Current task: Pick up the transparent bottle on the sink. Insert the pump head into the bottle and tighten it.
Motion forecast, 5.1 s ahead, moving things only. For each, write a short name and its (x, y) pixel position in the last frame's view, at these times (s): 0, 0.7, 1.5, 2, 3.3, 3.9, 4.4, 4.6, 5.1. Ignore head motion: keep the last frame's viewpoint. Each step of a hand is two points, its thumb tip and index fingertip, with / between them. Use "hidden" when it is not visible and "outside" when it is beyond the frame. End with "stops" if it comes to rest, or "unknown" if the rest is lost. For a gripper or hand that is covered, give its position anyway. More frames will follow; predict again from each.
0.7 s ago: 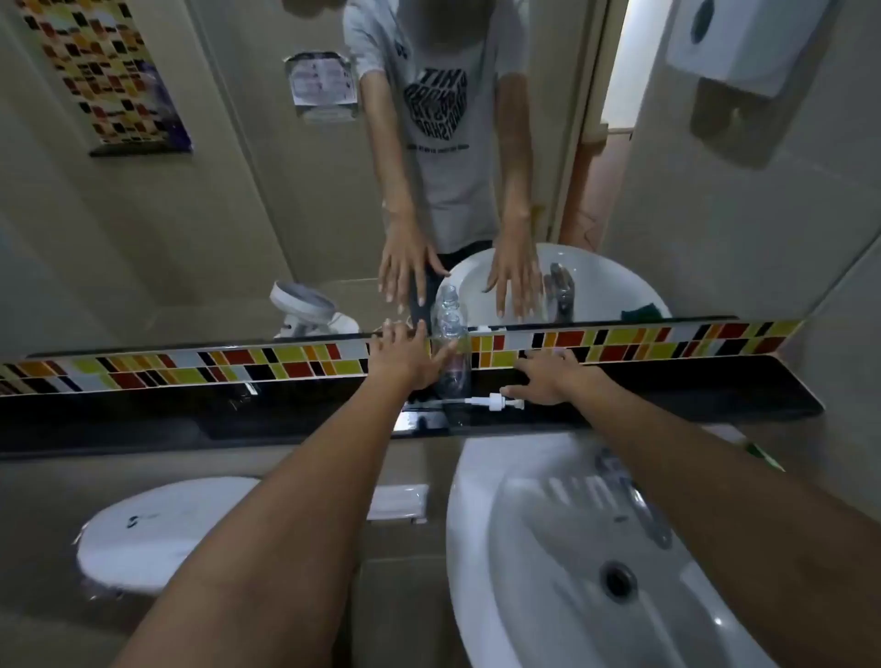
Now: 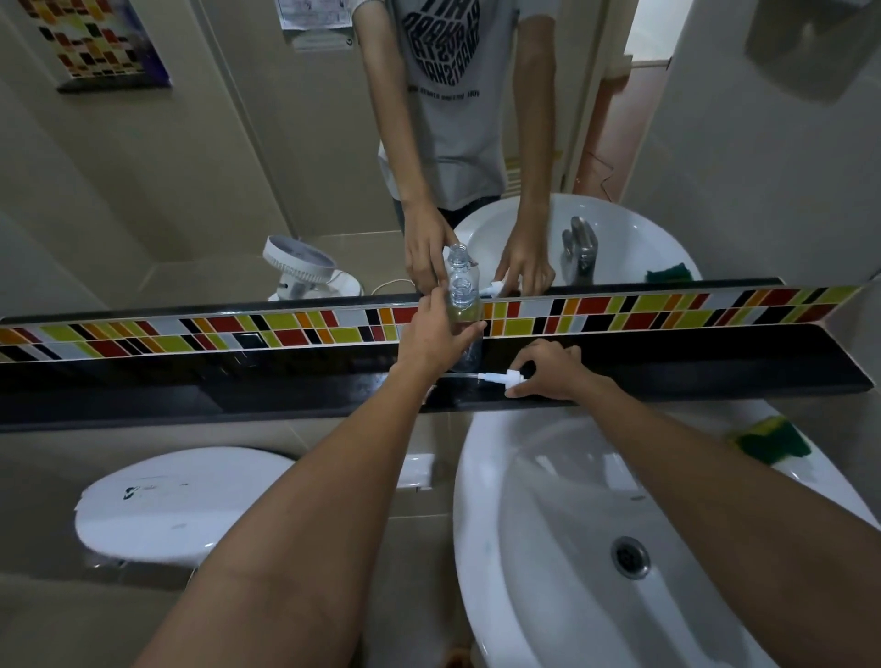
white pump head with tube: (509, 379) (533, 287) (514, 167) (483, 185) (466, 292) stops
transparent plastic bottle: (465, 317) (465, 334) (467, 345) stops
left hand: (486, 325)/(450, 293) (482, 337)/(462, 295) (476, 347)/(469, 315) stops
right hand: (504, 391)/(512, 377) (528, 303)/(533, 288) (501, 194)/(507, 174) (474, 214)/(481, 190) (469, 304)/(482, 288) (464, 317)/(463, 285) (458, 318)/(460, 286) (465, 310)/(474, 291) (467, 315)/(471, 292)

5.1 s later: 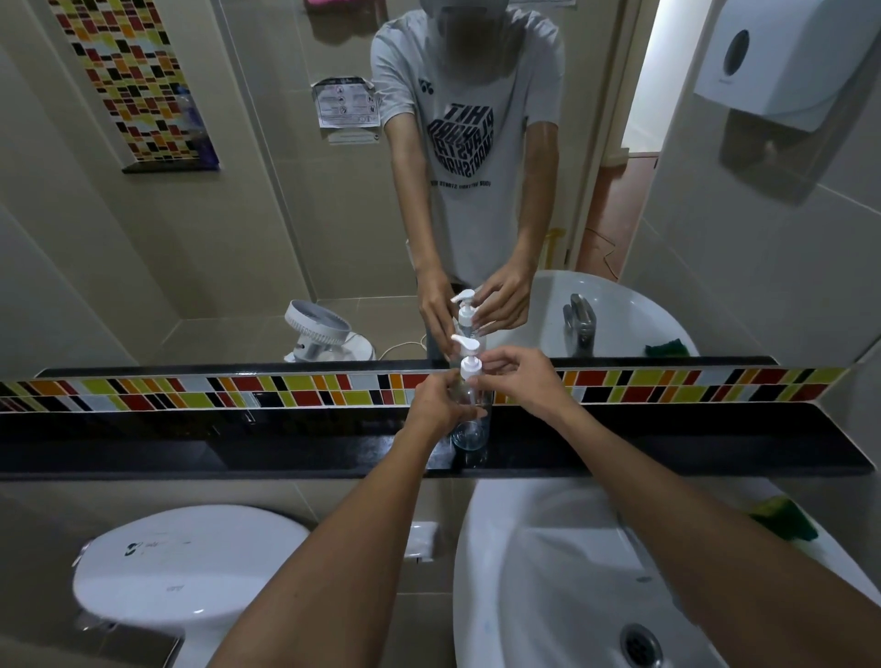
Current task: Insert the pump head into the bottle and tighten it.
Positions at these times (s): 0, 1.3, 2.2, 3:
right hand: (471, 384)/(475, 363) (464, 380)/(472, 357) (474, 339)/(459, 334) (481, 331)/(469, 334)

